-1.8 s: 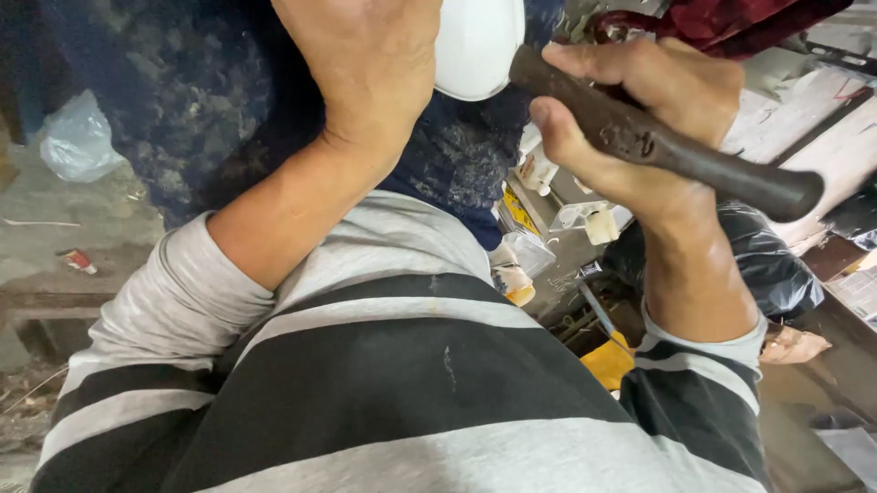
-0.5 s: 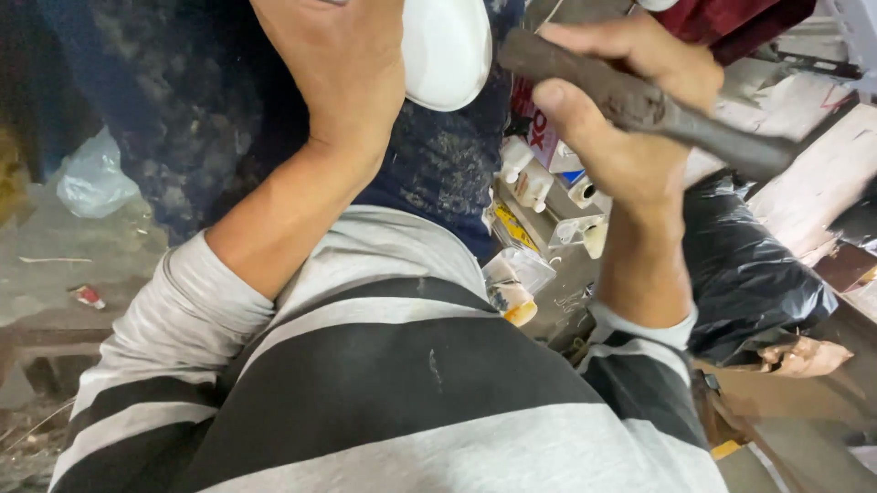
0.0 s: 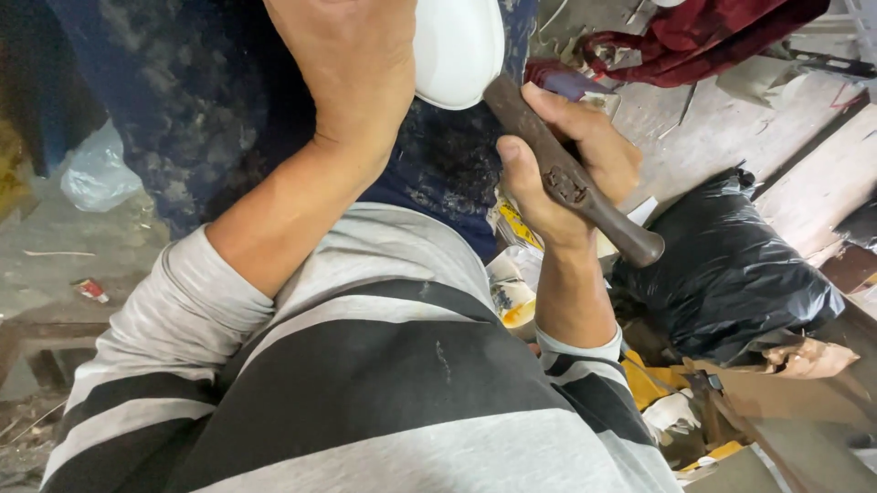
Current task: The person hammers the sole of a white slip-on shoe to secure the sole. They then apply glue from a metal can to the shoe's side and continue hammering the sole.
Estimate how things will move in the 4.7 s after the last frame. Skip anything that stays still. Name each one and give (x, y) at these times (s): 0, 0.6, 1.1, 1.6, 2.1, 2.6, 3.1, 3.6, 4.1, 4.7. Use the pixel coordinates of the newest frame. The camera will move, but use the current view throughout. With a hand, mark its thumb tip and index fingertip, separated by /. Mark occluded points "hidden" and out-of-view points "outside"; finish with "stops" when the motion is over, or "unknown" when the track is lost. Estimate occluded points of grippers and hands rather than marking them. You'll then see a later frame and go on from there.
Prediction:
white slip-on shoe with green and red stripe: hidden (413, 59) (377, 88) (378, 85) (398, 98) stops
cobbler's hammer with wooden handle: (565, 178) (634, 37) (750, 99) outside outside (582, 26) (583, 25) outside outside outside
right hand: (510, 143)/(538, 96) (598, 81)/(591, 90) (641, 120)/(550, 130) (541, 2)/(487, 116) outside/(515, 17) (546, 24)/(530, 31) (544, 24)/(532, 46) (554, 1)/(544, 14) outside/(547, 13) (528, 1)/(529, 28)

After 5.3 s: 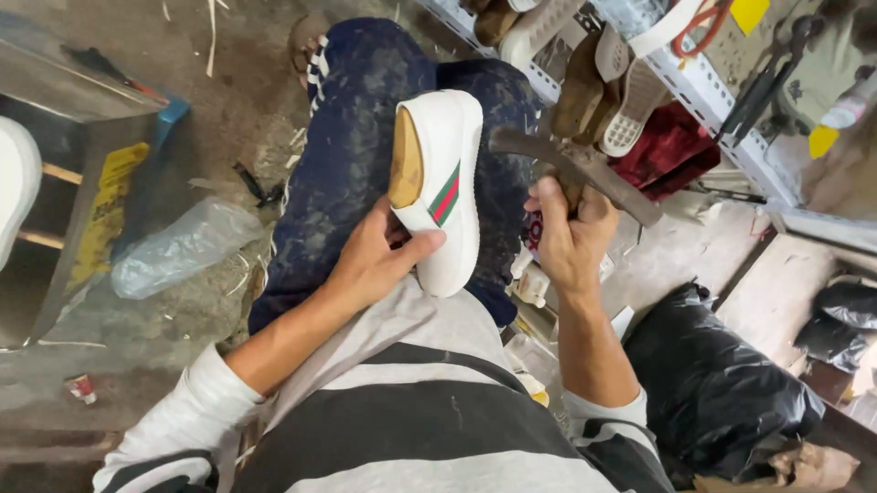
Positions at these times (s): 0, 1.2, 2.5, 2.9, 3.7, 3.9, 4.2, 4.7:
white slip-on shoe with green and red stripe: (441, 189) (443, 186) (434, 187) (434, 176) (437, 145) (439, 133) (429, 128) (427, 121)
cobbler's hammer with wooden handle: (575, 167) (579, 133) (595, 192) (534, 222) (642, 200) (610, 183) (550, 163) (556, 187)
left hand: (448, 246)/(418, 197) (463, 235)/(429, 190) (448, 235)/(421, 188) (449, 233)/(426, 183) (437, 175)/(427, 135) (449, 159)/(431, 136) (438, 155)/(432, 147) (433, 145)/(420, 139)
right hand: (547, 175)/(541, 186) (546, 132)/(535, 176) (552, 194)/(518, 240) (582, 210)/(530, 244) (611, 204)/(585, 216) (583, 188)/(573, 197) (532, 168)/(541, 165) (539, 188)/(538, 192)

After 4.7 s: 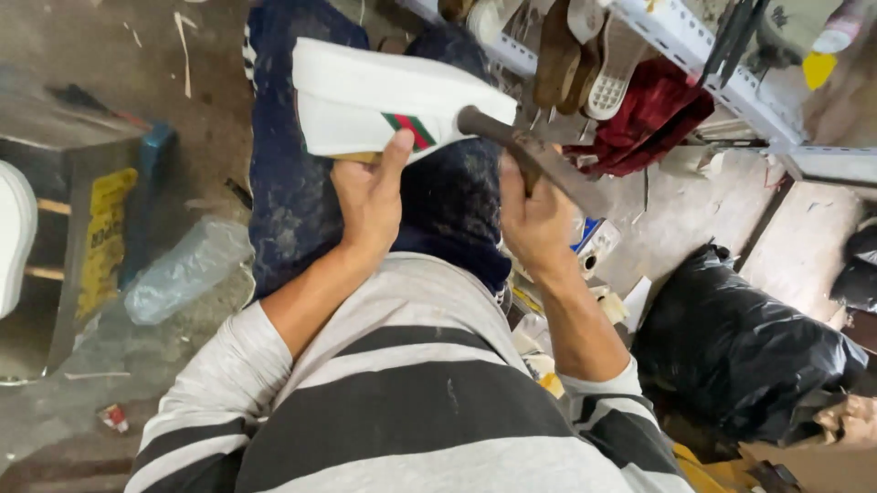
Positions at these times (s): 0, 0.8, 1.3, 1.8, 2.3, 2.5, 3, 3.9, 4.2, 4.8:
white slip-on shoe with green and red stripe: (397, 107) (406, 112) (402, 116) (393, 107) (402, 107) (432, 163) (461, 184) (449, 188) (453, 180) (442, 170)
cobbler's hammer with wooden handle: (532, 153) (558, 141) (537, 145) (546, 139) (576, 152) (620, 159) (632, 165) (673, 160) (663, 153) (603, 124)
left hand: (405, 130)/(394, 127) (460, 143)/(422, 82) (454, 135)/(415, 72) (444, 137)/(409, 75) (449, 141)/(414, 77) (476, 168)/(436, 104) (502, 172)/(488, 129) (491, 171)/(474, 130) (492, 168)/(480, 127) (475, 127)/(463, 102)
right hand: (515, 157)/(515, 161) (535, 155)/(528, 162) (527, 141)/(521, 137) (546, 149)/(533, 147) (557, 157)/(538, 184) (597, 160)/(575, 176) (603, 172)/(590, 182) (622, 163)/(577, 204) (601, 158)/(579, 199) (579, 130)/(563, 171)

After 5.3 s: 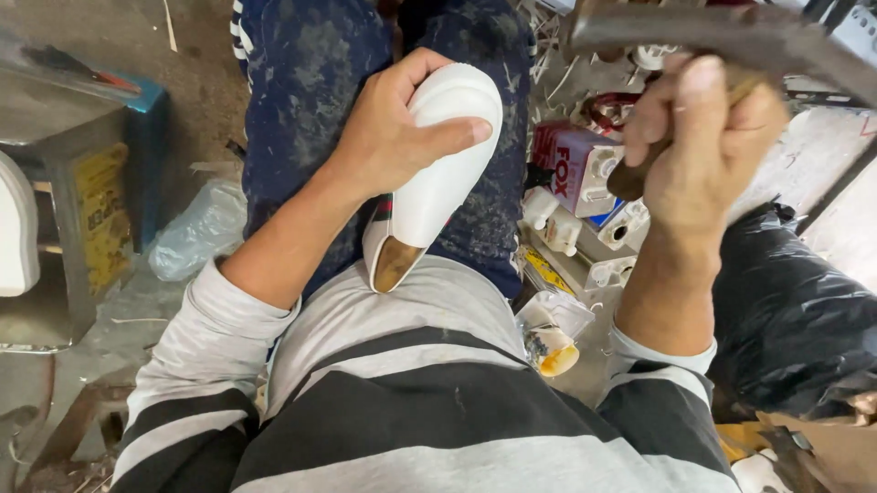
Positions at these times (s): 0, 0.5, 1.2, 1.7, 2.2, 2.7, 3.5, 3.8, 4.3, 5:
white slip-on shoe with green and red stripe: (436, 175) (428, 174) (375, 262) (354, 220) (347, 216) (344, 212) (352, 228) stops
cobbler's hammer with wooden handle: (733, 44) (642, 90) (607, 248) (551, 229) (539, 220) (543, 212) (547, 155) (568, 161) (552, 151) (547, 102)
left hand: (481, 130)/(463, 91) (473, 127)/(451, 92) (462, 216)/(457, 188) (433, 182)/(449, 159) (426, 172)/(447, 156) (426, 173)/(447, 159) (438, 187)/(445, 165) (435, 187)/(446, 164) stops
right hand: (696, 65)/(650, 95) (621, 105)/(593, 170) (600, 261)/(604, 182) (493, 220)/(501, 178) (483, 213)/(496, 172) (484, 204)/(497, 164) (471, 180)/(468, 150) (499, 177)/(497, 140) (477, 172)/(474, 142) (475, 152)/(462, 123)

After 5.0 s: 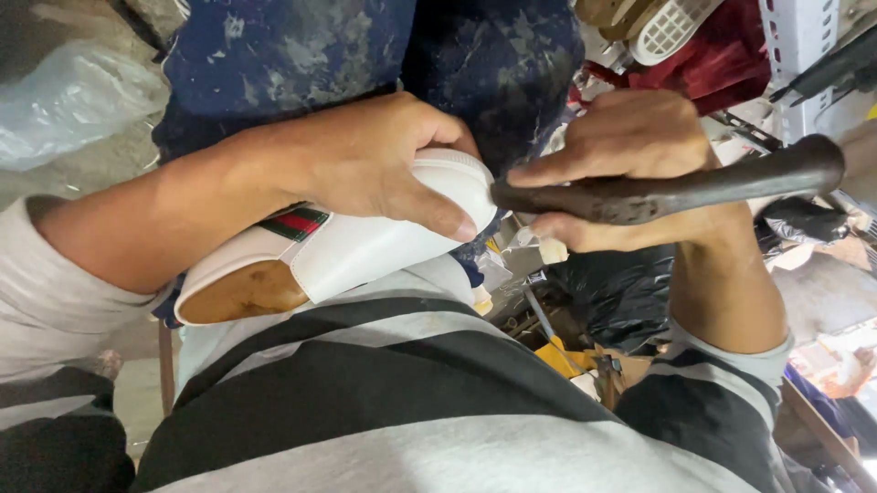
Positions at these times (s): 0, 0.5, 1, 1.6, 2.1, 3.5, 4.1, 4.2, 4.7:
white slip-on shoe with green and red stripe: (345, 244) (347, 249) (357, 262) (442, 195) (425, 189) (432, 192) (434, 197) (431, 193) (444, 199)
cobbler's hammer with wooden handle: (630, 200) (628, 206) (585, 156) (629, 224) (615, 230) (590, 246) (599, 244) (601, 244) (655, 228)
left hand: (463, 233)/(471, 185) (470, 243)/(478, 192) (469, 247)/(471, 201) (499, 127)/(507, 60) (526, 103)/(510, 87) (528, 118)/(500, 108) (523, 121)/(499, 110) (527, 117)/(507, 112) (512, 50)/(518, 94)
right hand: (530, 220)/(518, 171) (531, 226)/(520, 177) (518, 193)/(501, 179) (563, 196)/(581, 147) (553, 205)/(570, 150) (529, 213)/(550, 175) (548, 212)/(568, 168) (547, 215)/(566, 169) (563, 208)/(575, 159)

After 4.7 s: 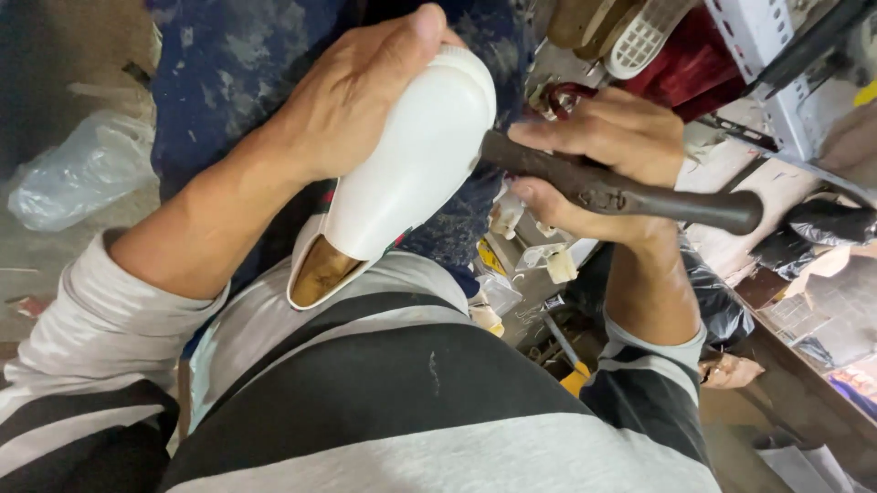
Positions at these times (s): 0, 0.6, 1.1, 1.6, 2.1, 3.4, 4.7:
white slip-on shoe with green and red stripe: (400, 181) (393, 177) (394, 196) (398, 191) (387, 145) (386, 151) (370, 173)
cobbler's hammer with wooden handle: (606, 189) (613, 170) (683, 91) (667, 65) outside (588, 122) (693, 162)
left hand: (425, 25)/(464, 85) (432, 26)/(472, 93) (471, 129)/(480, 84) (484, 152)/(492, 81) (418, 244)/(385, 52) (371, 242)/(346, 127) (374, 244)/(311, 122)
right hand: (516, 181)/(522, 134) (532, 148)/(538, 108) (568, 123)/(553, 64) (546, 127)/(525, 71) (615, 49)/(594, 33) (596, 140)/(575, 197) (575, 176)/(541, 190)

